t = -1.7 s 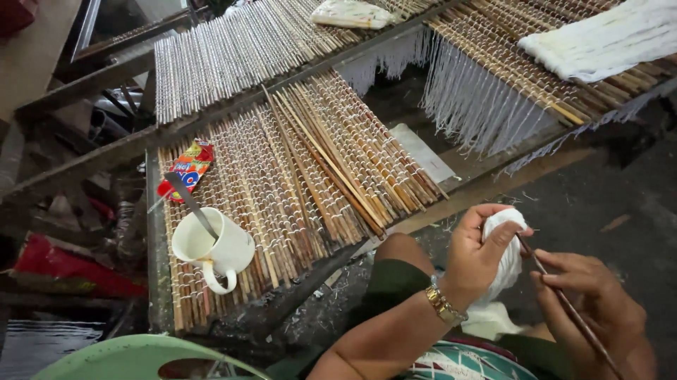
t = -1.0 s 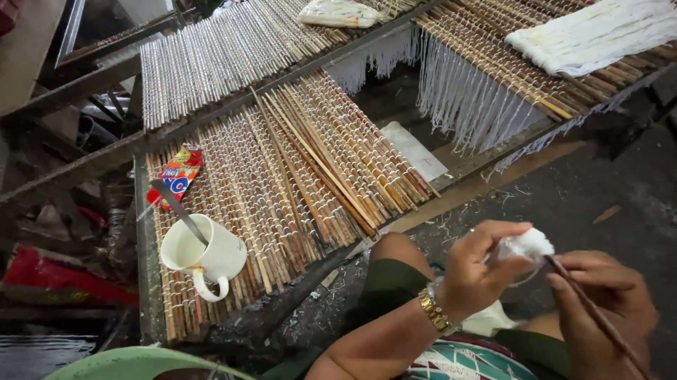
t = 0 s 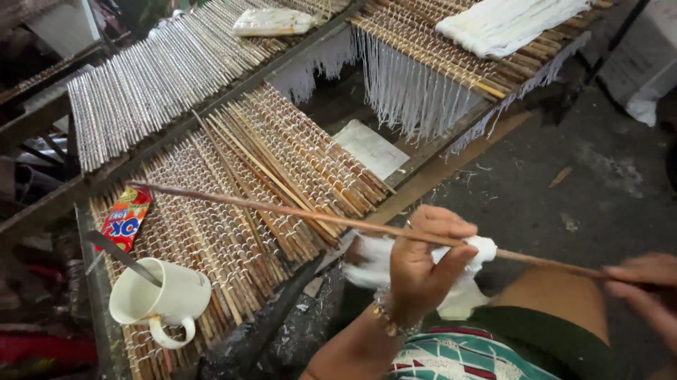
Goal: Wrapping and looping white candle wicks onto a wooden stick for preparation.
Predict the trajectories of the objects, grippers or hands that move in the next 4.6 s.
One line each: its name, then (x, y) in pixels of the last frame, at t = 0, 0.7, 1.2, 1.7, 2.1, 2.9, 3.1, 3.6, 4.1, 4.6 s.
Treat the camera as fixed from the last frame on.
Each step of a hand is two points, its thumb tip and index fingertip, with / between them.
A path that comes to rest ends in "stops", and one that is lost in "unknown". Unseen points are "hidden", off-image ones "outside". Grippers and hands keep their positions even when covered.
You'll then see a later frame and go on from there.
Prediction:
long wooden stick: (434, 239) (575, 280) (505, 268) (566, 205) (519, 208) (515, 217) (520, 228) (505, 222) (509, 212) (522, 221)
bundle of white candle wicks: (455, 259) (521, 285) (491, 262) (605, 263) (556, 261) (555, 275) (545, 279) (535, 270) (543, 265) (541, 274)
left hand: (471, 246)/(469, 233) (492, 260)/(525, 247) (490, 265)/(493, 253) (431, 257)/(443, 251) (536, 251)/(540, 240) (513, 230)/(524, 224) (535, 257)/(533, 253) (534, 255)/(538, 251) (522, 242)/(510, 211) (474, 209)/(482, 210)
right hand: (615, 286)/(609, 268) (549, 294)/(533, 274) (524, 262)/(507, 240) (606, 242)/(612, 225) (613, 242)/(583, 229) (596, 258)/(576, 234) (562, 248)/(566, 239) (568, 247)/(554, 234) (562, 245)/(560, 234) (558, 240)/(576, 251)

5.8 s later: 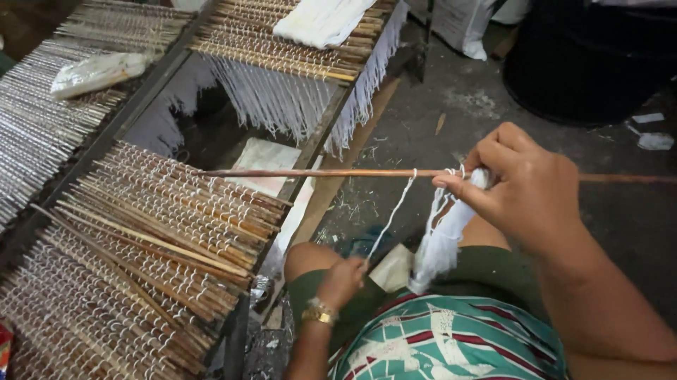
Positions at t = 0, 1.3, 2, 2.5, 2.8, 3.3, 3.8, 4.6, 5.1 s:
long wooden stick: (439, 173) (423, 188) (446, 183) (503, 137) (514, 123) (548, 83) (583, 87) (408, 193) (402, 186)
bundle of white candle wicks: (446, 230) (440, 230) (452, 216) (490, 209) (496, 194) (513, 153) (575, 162) (486, 253) (499, 239)
left hand: (364, 266)/(365, 273) (345, 199)/(356, 201) (293, 191)/(299, 194) (314, 185)/(327, 197) (326, 212)/(344, 222) (349, 240)/(357, 237) (399, 250)/(403, 242) (498, 225)/(501, 222) (488, 227)/(486, 223)
right hand: (437, 181)/(469, 177) (445, 197)/(425, 181) (473, 189)/(470, 178) (523, 139)/(521, 131) unknown

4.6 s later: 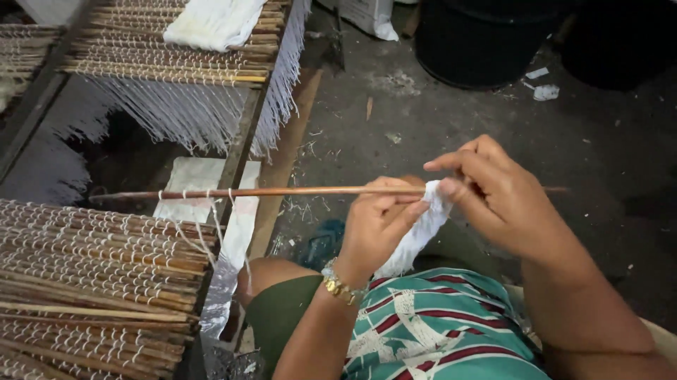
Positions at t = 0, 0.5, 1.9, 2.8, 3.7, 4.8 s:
long wooden stick: (333, 190) (327, 184) (411, 182) (404, 193) (407, 131) (334, 171)
bundle of white candle wicks: (418, 232) (427, 216) (404, 223) (401, 229) (473, 187) (429, 219)
left hand: (422, 204)/(425, 199) (416, 207)/(414, 202) (310, 183)/(330, 200) (372, 212)/(368, 209) outside (379, 188)/(406, 192)
right hand: (447, 182)/(430, 166) (420, 196)/(432, 185) (417, 187)/(440, 188) (421, 193)/(422, 190) (481, 142)/(505, 148) (419, 169)/(440, 175)

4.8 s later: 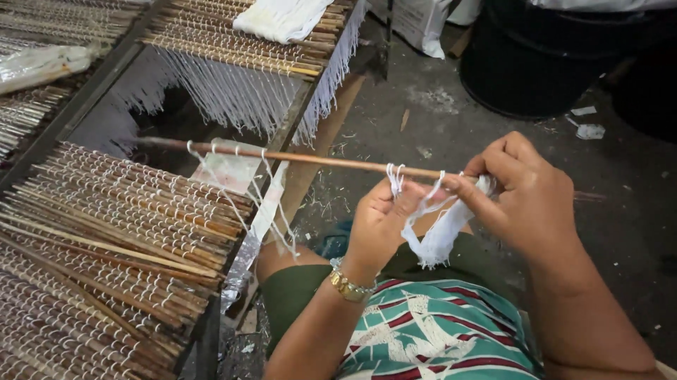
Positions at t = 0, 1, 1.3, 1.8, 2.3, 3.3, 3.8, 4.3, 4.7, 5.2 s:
long wooden stick: (370, 167) (419, 151) (395, 161) (409, 170) (399, 171) (403, 161) (417, 148) (432, 134) (348, 158) (320, 152)
bundle of white candle wicks: (453, 224) (481, 211) (467, 217) (452, 218) (444, 226) (447, 217) (459, 212) (472, 206) (477, 233) (457, 209)
right hand: (450, 177)/(469, 186) (469, 162)/(502, 166) (460, 172)/(489, 175) (476, 179)/(469, 168) (471, 178)/(466, 172) (463, 171)/(471, 166) unknown

